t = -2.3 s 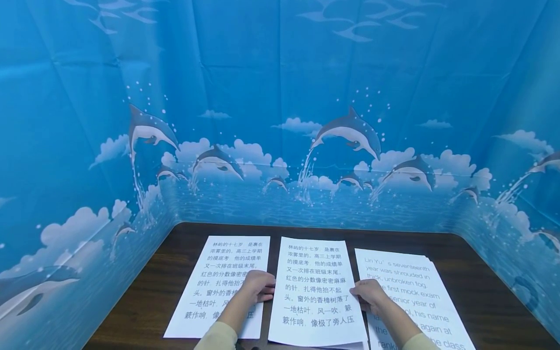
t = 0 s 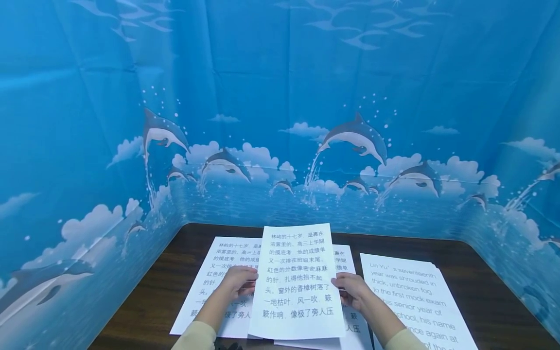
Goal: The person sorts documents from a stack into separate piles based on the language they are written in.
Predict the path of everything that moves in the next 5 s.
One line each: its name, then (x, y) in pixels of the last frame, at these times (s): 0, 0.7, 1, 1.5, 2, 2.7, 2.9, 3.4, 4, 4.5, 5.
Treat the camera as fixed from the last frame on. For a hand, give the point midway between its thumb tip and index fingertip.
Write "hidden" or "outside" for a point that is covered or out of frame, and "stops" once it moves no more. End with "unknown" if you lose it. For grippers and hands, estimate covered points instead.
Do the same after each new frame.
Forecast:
white sheet with Chinese text: (297, 278) (282, 278) (270, 278) (256, 279) (245, 280) (238, 280) (237, 279) (235, 280) stops
left hand: (251, 275) (235, 277) (225, 276) (210, 278) (198, 278) (191, 278) (191, 277) (188, 278) (187, 279) (182, 280) (192, 274)
right hand: (325, 279) (311, 279) (300, 280) (286, 282) (274, 283) (265, 285) stops

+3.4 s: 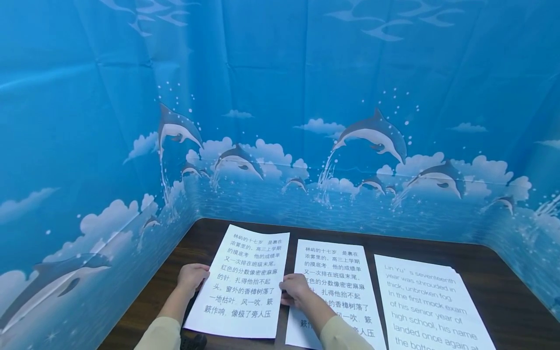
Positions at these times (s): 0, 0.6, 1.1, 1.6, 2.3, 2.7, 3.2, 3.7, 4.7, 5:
left hand: (201, 273) (200, 274) (195, 275) (204, 270) (223, 265) (234, 266) (252, 268) (266, 271) (279, 277) (281, 278)
right hand: (273, 285) (273, 285) (275, 284) (276, 286) (294, 276) (312, 272) (331, 272) (349, 272) (367, 279) (370, 282)

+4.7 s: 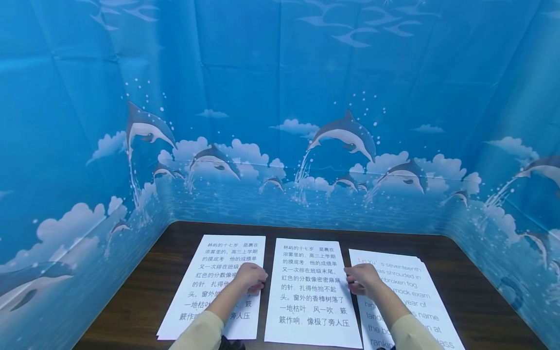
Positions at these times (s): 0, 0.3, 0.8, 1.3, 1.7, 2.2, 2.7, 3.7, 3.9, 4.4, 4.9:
white sheet with Chinese text: (310, 288) (310, 288) (310, 288) (310, 288) (310, 288) (308, 290) (309, 292) (310, 286) (310, 286) (307, 283) (300, 280)
right hand: (343, 273) (345, 275) (346, 278) (347, 278) (348, 279) (345, 281) (339, 284) (341, 283) (341, 283) (337, 280) (330, 277)

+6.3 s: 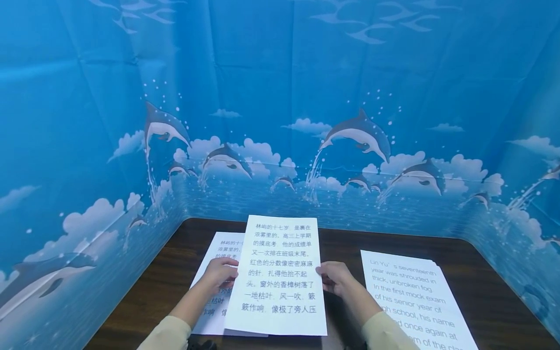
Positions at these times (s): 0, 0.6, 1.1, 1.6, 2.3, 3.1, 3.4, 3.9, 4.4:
white sheet with Chinese text: (279, 271) (264, 272) (254, 273) (247, 276) (240, 280) (237, 282) stops
left hand: (231, 270) (215, 271) (206, 272) (198, 273) (191, 277) (188, 280) stops
right hand: (310, 269) (296, 270) (286, 269) (279, 272) (271, 277) (267, 281) stops

